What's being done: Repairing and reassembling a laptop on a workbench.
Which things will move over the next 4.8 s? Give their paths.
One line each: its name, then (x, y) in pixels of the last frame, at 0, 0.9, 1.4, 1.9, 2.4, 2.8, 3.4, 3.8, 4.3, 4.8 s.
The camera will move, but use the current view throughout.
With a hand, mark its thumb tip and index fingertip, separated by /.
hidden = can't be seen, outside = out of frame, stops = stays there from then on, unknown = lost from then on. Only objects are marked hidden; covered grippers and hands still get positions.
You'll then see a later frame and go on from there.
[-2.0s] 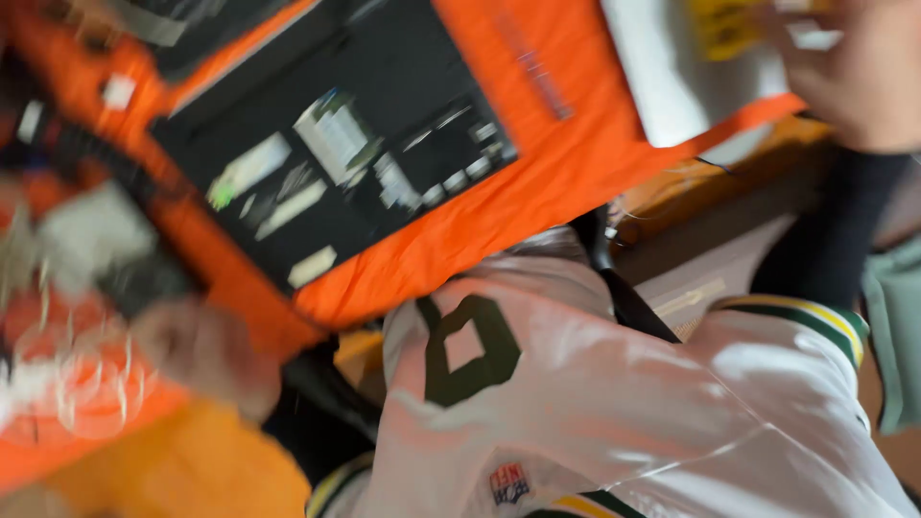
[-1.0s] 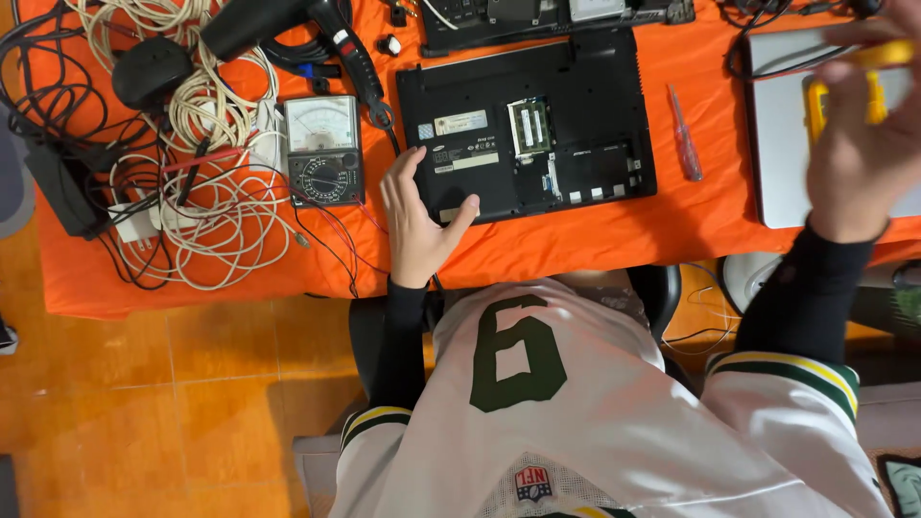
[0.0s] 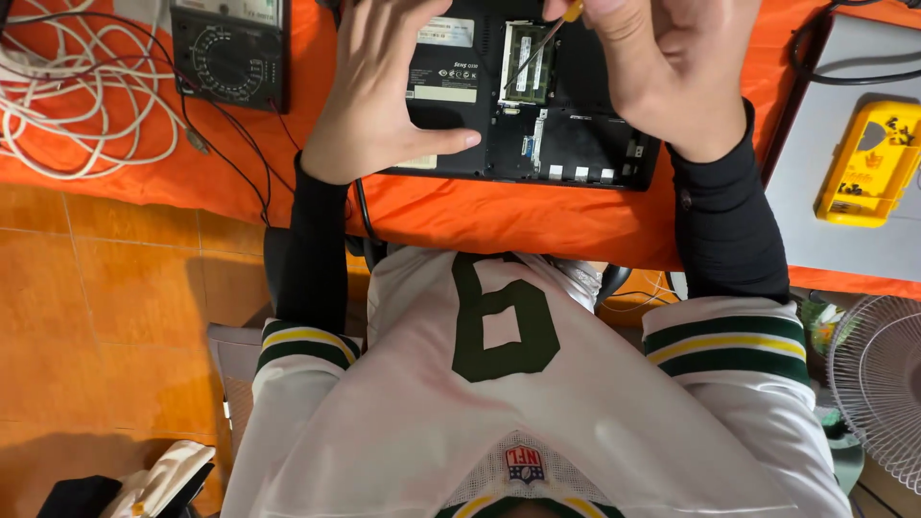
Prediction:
yellow and red screwdriver: (561, 22) (562, 32) (531, 71) (508, 82) (484, 93) (488, 63) (494, 11) (492, 24) (496, 16) outside
black Samsung laptop with exposed memory: (511, 83) (511, 83) (511, 83) (511, 83) (511, 83) (511, 83) (511, 83) (511, 83) (511, 83) (486, 48)
left hand: (462, 130)/(437, 9) (464, 125)/(442, 10) (462, 134)/(437, 26) (454, 130)/(424, 15) (429, 111)/(406, 24) (409, 99)/(391, 26) (412, 89)/(400, 29) (407, 89)/(398, 30) (404, 46)/outside outside
right hand: outside/(573, 3) (561, 47)/(550, 22) (526, 83)/(536, 55) (488, 85)/(492, 90) (475, 107)/(443, 85) (473, 116)/(452, 77) (480, 55)/(433, 17) (487, 57)/(446, 21) (483, 39)/outside (468, 14)/outside

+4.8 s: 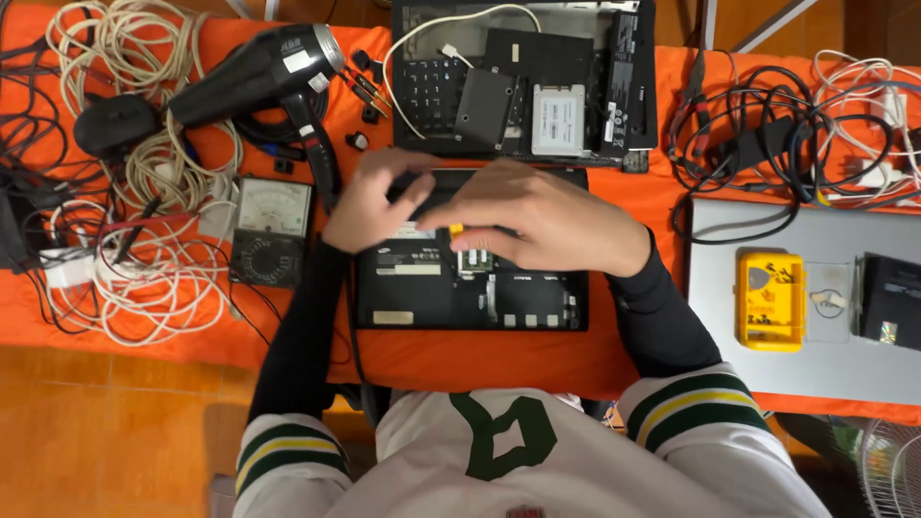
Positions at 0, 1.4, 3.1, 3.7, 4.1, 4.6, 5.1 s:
yellow and red screwdriver: (456, 232) (459, 231) (465, 215) (466, 233) (462, 229) (460, 236) (459, 239)
black Samsung laptop with exposed memory: (472, 249) (468, 223) (461, 227) (468, 233) stops
left hand: (429, 188)/(429, 168) (440, 186)/(418, 176) (410, 171)/(394, 173) (413, 164)/(408, 158) (407, 164)/(403, 159) stops
right hand: (455, 259)/(425, 230) (464, 241)/(450, 231) (468, 224)/(449, 210) (461, 253)/(434, 218) (458, 247)/(430, 229) (455, 250)/(426, 235) (453, 256)/(426, 234)

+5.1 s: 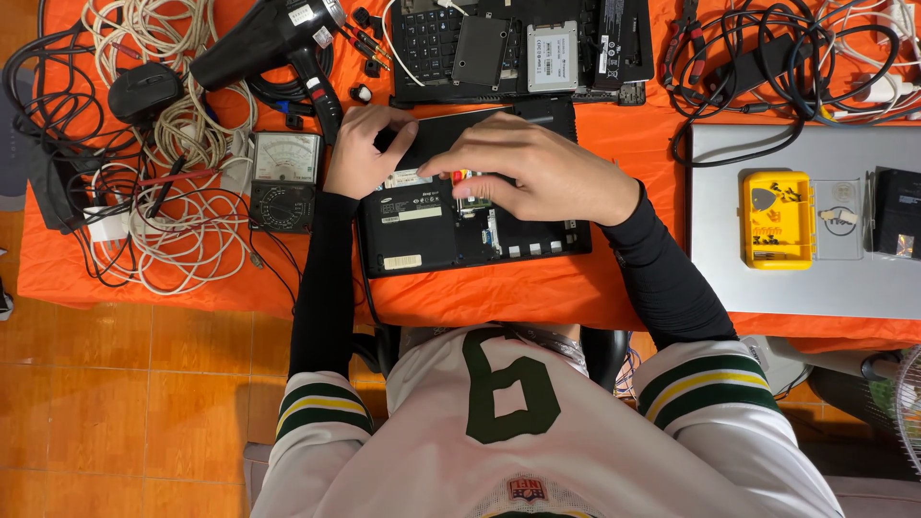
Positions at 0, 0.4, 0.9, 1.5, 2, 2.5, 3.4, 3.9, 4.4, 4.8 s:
yellow and red screwdriver: (460, 177) (460, 178) (461, 180) (464, 182) (457, 198) (459, 187) (447, 189) (441, 182) (443, 186) (455, 180)
black Samsung laptop with exposed memory: (471, 190) (470, 189) (471, 189) (469, 188) (467, 189) (470, 179) (466, 173) stops
left hand: (412, 126)/(408, 126) (412, 126)/(408, 123) (411, 126)/(408, 123) (410, 129)/(410, 126) (408, 127)/(409, 125) (410, 113)/(407, 109) (404, 108)/(401, 101) stops
right hand: (456, 195)/(428, 174) (457, 193)/(430, 182) (455, 205)/(431, 188) (463, 196)/(442, 184) (457, 210)/(431, 192) (453, 212)/(425, 189) (447, 196)/(409, 188) (439, 199)/(404, 183) (443, 206)/(412, 193) (450, 205)/(417, 181)

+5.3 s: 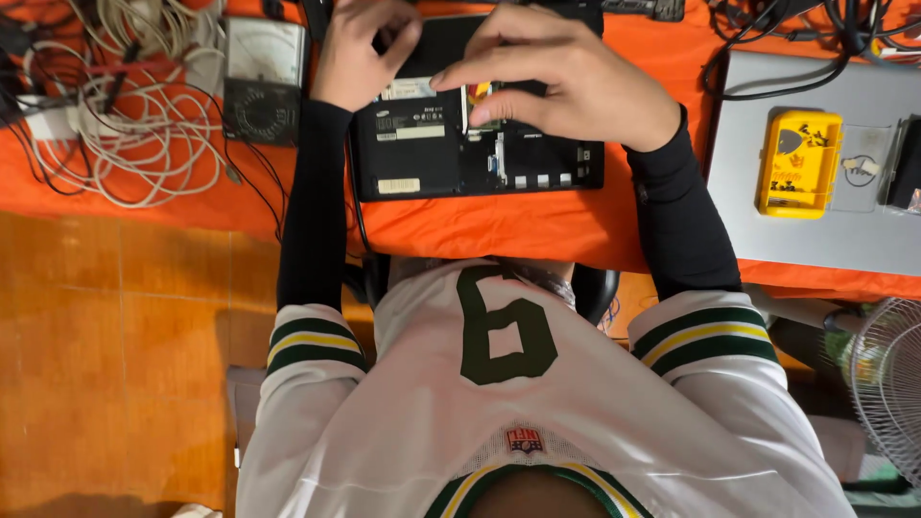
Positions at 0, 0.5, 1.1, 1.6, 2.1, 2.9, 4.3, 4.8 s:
yellow and red screwdriver: (479, 94) (483, 81) (486, 76) (501, 77) hidden hidden hidden hidden
black Samsung laptop with exposed memory: (478, 107) (484, 109) (485, 111) (482, 116) (510, 101) stops
left hand: (415, 24)/(412, 25) (421, 33)/(404, 42) (418, 35)/(406, 49) (418, 43)/(390, 70) (422, 31)/(429, 30) (406, 29)/(417, 23) stops
right hand: (477, 125)/(451, 89) (476, 103)/(462, 83) (485, 83)/(461, 69) (523, 78)/(493, 77) outside outside outside outside

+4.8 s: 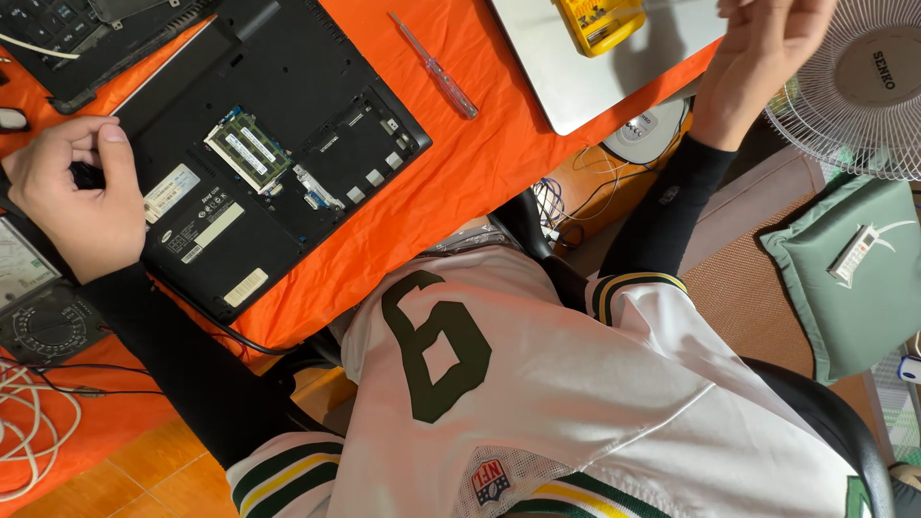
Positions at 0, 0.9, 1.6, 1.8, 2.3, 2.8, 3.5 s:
yellow and red screwdriver: hidden (757, 13) (746, 9) (750, 7) (567, 60) (246, 155) (232, 164)
black Samsung laptop with exposed memory: (256, 154) (256, 154) (256, 154) (256, 154) (256, 154) (256, 186) (257, 184)
left hand: (106, 156)/(112, 145) (104, 157)/(110, 144) (101, 162)/(107, 151) (104, 162)/(110, 153) (102, 131)/(89, 132) (210, 179)/(203, 177) (223, 175)/(217, 174)

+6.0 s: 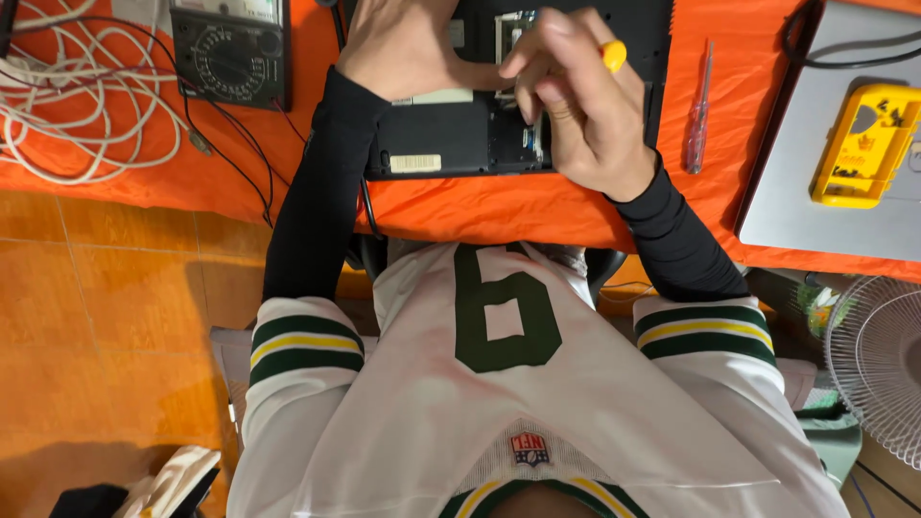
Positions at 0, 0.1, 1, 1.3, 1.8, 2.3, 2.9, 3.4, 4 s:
yellow and red screwdriver: (597, 62) (590, 60) (546, 78) (558, 71) (525, 90) (506, 93) (527, 83) (525, 88) (557, 94)
right hand: (539, 79)/(531, 35) (554, 84)/(594, 16) (524, 72)/(525, 30) (518, 90)/(529, 73) (529, 87)/(512, 52) (496, 101)/(496, 61) (542, 77)/(552, 28) (540, 79)/(547, 40) (573, 83)/(592, 43)

